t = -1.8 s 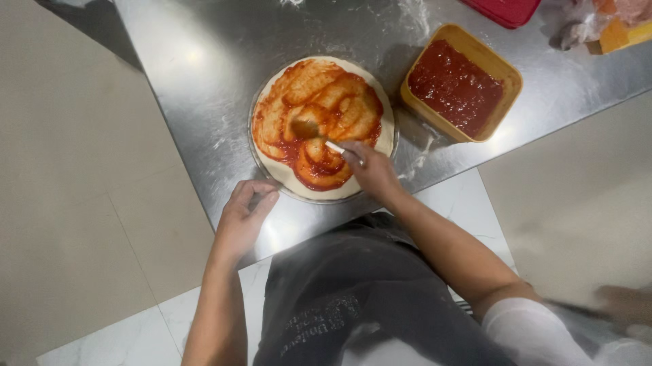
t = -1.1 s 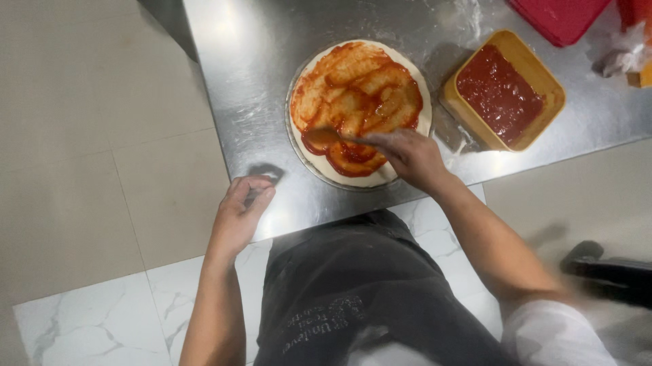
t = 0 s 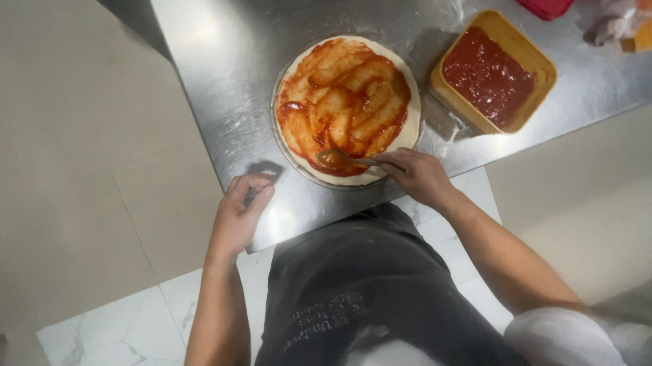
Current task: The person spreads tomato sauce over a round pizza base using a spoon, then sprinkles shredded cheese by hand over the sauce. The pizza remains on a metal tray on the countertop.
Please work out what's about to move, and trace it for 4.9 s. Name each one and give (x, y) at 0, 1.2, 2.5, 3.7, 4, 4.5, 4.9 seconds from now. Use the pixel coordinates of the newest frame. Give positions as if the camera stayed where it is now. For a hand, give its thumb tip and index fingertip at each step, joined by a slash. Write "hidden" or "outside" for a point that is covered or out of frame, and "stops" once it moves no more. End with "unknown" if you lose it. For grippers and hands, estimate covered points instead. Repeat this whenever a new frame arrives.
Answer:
metal spoon: (357, 161) (397, 161) (354, 157) (368, 171) (413, 151) (423, 134) (397, 175)
left hand: (270, 190)/(267, 187) (281, 202)/(279, 194) outside (210, 202)/(210, 159) (235, 205)/(236, 162) (246, 208)/(247, 165) (250, 209)/(253, 167)
right hand: (385, 167)/(379, 156) (417, 180)/(414, 171) (360, 183)/(369, 167) (382, 195)/(384, 183) (419, 173)/(423, 166) (434, 157)/(435, 149) (407, 198)/(407, 190)

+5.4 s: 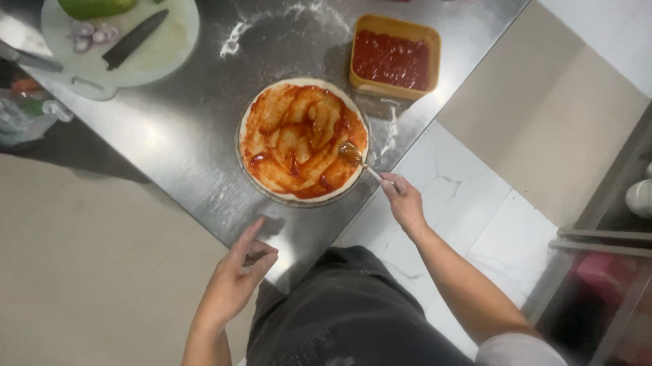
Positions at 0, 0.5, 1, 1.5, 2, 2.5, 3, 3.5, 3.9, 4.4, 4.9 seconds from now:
metal spoon: (367, 167) (346, 191) (367, 129) (354, 110) (353, 173) (349, 118) (306, 112) (364, 126) (307, 165) (300, 160) (304, 135)
left hand: (272, 259)/(259, 222) (264, 260)/(250, 225) (280, 260)/(261, 227) (276, 259)/(256, 229) (278, 258)/(263, 220) (250, 273)/(236, 235) (222, 278)/(208, 245) (219, 273)/(206, 238) (216, 275)/(206, 239) (201, 287)/(187, 252) (204, 286)/(191, 251)
right hand: (382, 185)/(380, 178) (366, 206)/(363, 195) (385, 141)/(383, 133) (372, 122)/(372, 115) (373, 184)/(370, 178) (359, 135)/(359, 126) (325, 124)/(326, 116) (377, 139)/(379, 132) (336, 177)/(333, 172) (329, 160)/(324, 154) (335, 140)/(331, 138)

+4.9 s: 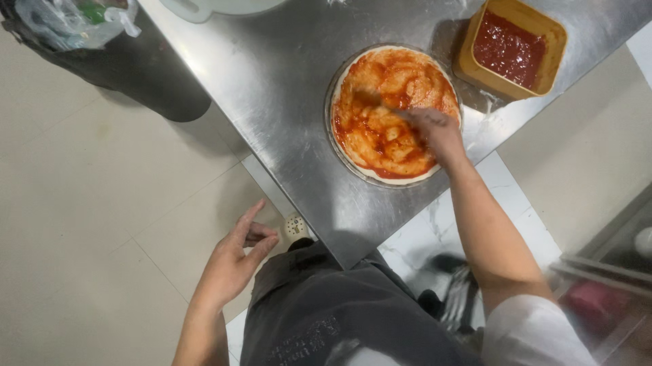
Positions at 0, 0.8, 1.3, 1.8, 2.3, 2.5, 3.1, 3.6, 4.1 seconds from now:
metal spoon: (388, 108) (399, 180) (434, 134) (437, 121) (499, 106) (553, 61) (551, 84) stops
red ice cream tub lid: outside outside outside outside outside outside outside outside (540, 31)
left hand: (276, 241)/(263, 202) (299, 239)/(293, 198) (306, 239)/(302, 197) (304, 235)/(295, 197) (429, 207)/(418, 169) (477, 199)/(466, 164) (481, 87)/(470, 65) (494, 31)/(469, 21) (483, 58)/(456, 51)
right hand: (417, 120)/(411, 117) (420, 197)/(416, 187) (446, 154)/(441, 146) (449, 144)/(443, 133) (514, 132)/(511, 118) (546, 90)/(545, 74) outside outside (573, 23)/(557, 27)

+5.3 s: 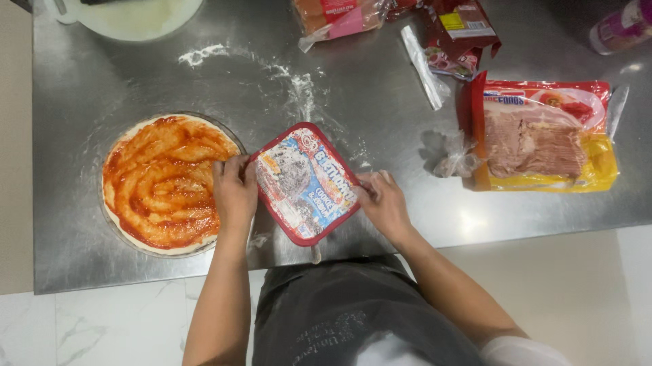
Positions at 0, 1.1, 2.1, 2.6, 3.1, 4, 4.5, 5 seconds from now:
metal spoon: (316, 252) (288, 262) (396, 262) (634, 263) hidden hidden hidden hidden
yellow tub of tomato sauce: hidden (288, 206) (373, 181) (588, 191) (623, 87) outside stops
red ice cream tub lid: (307, 184) (300, 200) (389, 175) (618, 185) outside outside stops
left hand: (252, 166)/(246, 159) (270, 193)/(260, 184) (358, 184)/(348, 157) (596, 183)/(582, 159) (645, 66)/(620, 53) outside outside outside
right hand: (354, 192)/(357, 179) (342, 225)/(347, 224) (435, 221)/(440, 206) outside/(647, 327) outside outside outside outside

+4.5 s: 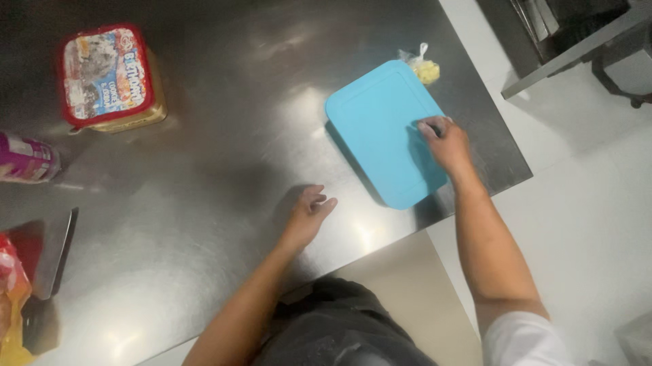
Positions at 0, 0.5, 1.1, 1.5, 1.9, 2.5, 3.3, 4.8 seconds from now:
light blue container lid: (389, 133) (330, 180) (215, 237) (192, 228) (256, 120) (300, 122) (300, 122) hidden
clear container of shredded cheese: (385, 142) (330, 189) (211, 252) (181, 271) (171, 262) (156, 282) outside outside
left hand: (336, 201)/(324, 187) (318, 231)/(298, 221) (198, 311)/(155, 305) (125, 331)/(91, 320) (132, 309)/(113, 312) (136, 359)/(129, 361) outside outside
right hand: (431, 123)/(435, 118) (362, 146)/(371, 137) (237, 254)/(230, 215) (209, 244)/(215, 202) (261, 158)/(254, 136) (178, 245)/(165, 244) outside outside

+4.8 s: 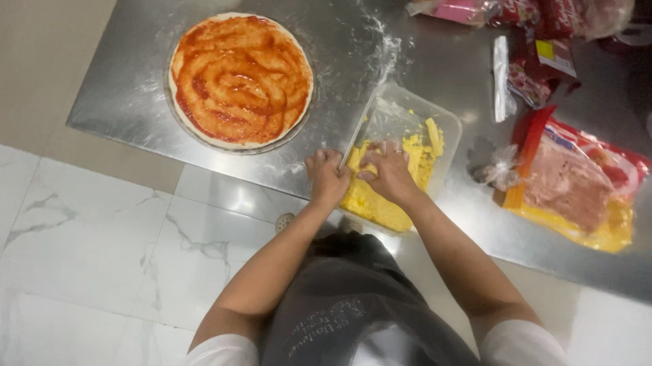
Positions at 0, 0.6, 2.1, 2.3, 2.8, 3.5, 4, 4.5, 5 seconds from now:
clump of shredded cheese: hidden hidden hidden hidden hidden (379, 154) (381, 155) (389, 149) (399, 150)
left hand: (346, 168)/(342, 160) (348, 161)/(340, 159) (345, 159)/(337, 161) (343, 158)/(336, 161) (346, 158)/(338, 160) (354, 161)/(344, 154) (363, 185)/(369, 163) (379, 177)/(381, 153) (402, 158)/(398, 145)
right hand: (357, 175)/(361, 158) (361, 177)/(364, 163) (382, 162)/(381, 147) (365, 186)/(368, 150) (360, 194)/(358, 153) (386, 166)/(394, 149) (386, 178)/(384, 152) (395, 170)/(393, 147) (398, 157)/(403, 144)

